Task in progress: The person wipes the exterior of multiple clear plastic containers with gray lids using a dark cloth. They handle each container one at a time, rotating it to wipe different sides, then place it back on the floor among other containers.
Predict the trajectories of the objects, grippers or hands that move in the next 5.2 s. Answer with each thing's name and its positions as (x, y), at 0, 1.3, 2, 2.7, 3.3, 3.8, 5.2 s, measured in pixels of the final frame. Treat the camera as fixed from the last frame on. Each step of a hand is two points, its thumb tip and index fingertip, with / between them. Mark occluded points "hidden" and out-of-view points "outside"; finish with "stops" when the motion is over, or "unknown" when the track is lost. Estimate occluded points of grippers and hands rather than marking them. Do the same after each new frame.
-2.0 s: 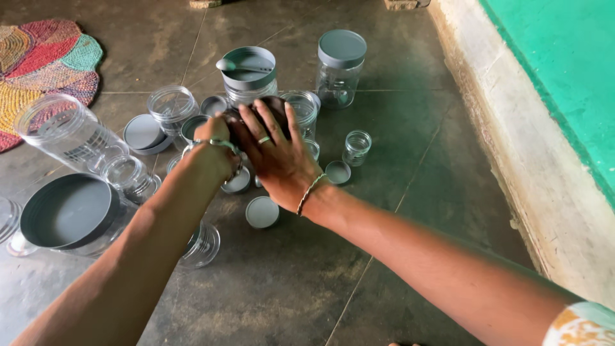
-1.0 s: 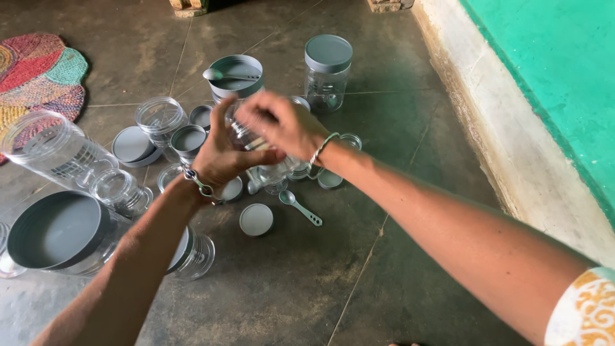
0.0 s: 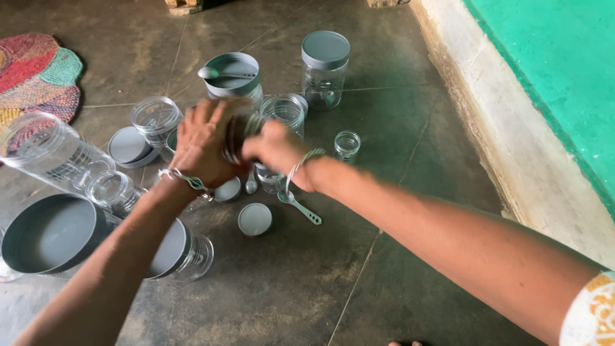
dark cloth: (240, 136) (249, 200) (297, 117) (366, 82) (362, 60) (333, 67) (322, 116)
small clear plastic jar: (240, 137) (246, 207) stops
large clear plastic jar: (323, 84) (323, 84) (323, 84) (323, 84) (338, 48) (312, 79) (306, 128)
gray jar lid: (325, 48) (325, 48) (325, 48) (325, 48) (319, 19) (293, 43) (268, 138)
left hand: (245, 167)/(242, 100) (251, 230)/(236, 180) (257, 154)/(232, 122) (340, 68)/(323, 9) (337, 41)/(300, 6) (300, 78)/(288, 14) (281, 97)/(264, 130)
right hand: (242, 153)/(239, 148) (252, 224)/(252, 202) (285, 107)/(287, 104) (376, 71)/(379, 63) (343, 61)/(356, 57) (311, 121)/(329, 51) (328, 155)/(301, 83)

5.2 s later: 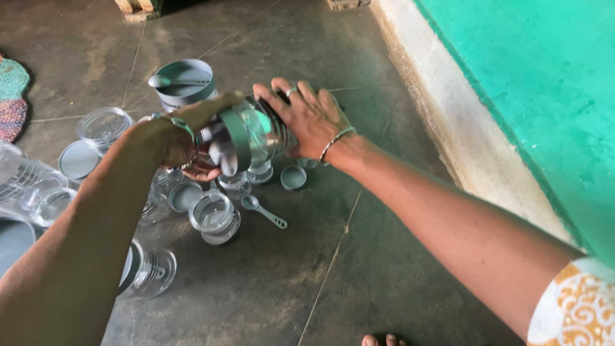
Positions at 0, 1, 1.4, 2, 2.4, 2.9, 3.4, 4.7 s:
dark cloth: (281, 117) (275, 103) (297, 106) (333, 185) (328, 170) (226, 114) (206, 102) (232, 91)
large clear plastic jar: (263, 130) (275, 113) (263, 104) (309, 179) (291, 167) (296, 171) stops
gray jar lid: (227, 141) (183, 119) (185, 122) (225, 136) (222, 134) (219, 119) (205, 128) (194, 99)
gray plastic spoon: hidden (251, 203) (272, 216) stops
left hand: (236, 100)/(224, 134) (158, 66)/(181, 100) (150, 75)/(175, 102) (200, 91)/(229, 124) (193, 100)/(219, 116) (189, 93)/(233, 94) (180, 93)/(228, 92) (145, 70)/(201, 95)
right hand: (290, 156)/(257, 85) (267, 115)/(237, 95) (278, 151)/(300, 78) (313, 221)/(330, 162) (310, 193)/(330, 162) (232, 93)/(232, 105) (204, 104)/(195, 92) (219, 92)/(208, 89)

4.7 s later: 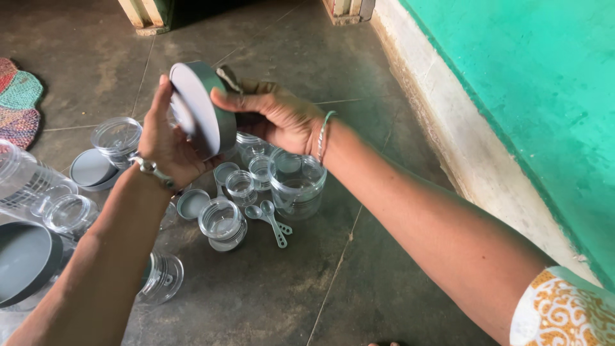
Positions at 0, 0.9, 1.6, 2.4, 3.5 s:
dark cloth: (240, 101) (233, 95) (296, 139) (327, 122) (284, 112)
large clear plastic jar: (297, 183) (297, 183) (297, 183) (297, 183) (323, 138)
gray jar lid: (203, 109) (213, 107) (277, 224) (262, 225) (262, 225)
left hand: (157, 80)/(209, 105) (177, 83)/(197, 81) (289, 277)/(288, 261) (302, 194)/(298, 156) (257, 69)/(275, 99)
right hand: (228, 102)/(217, 99) (244, 109)/(220, 81) (306, 134)/(301, 129) (335, 114)/(332, 111) (275, 151)/(280, 101)

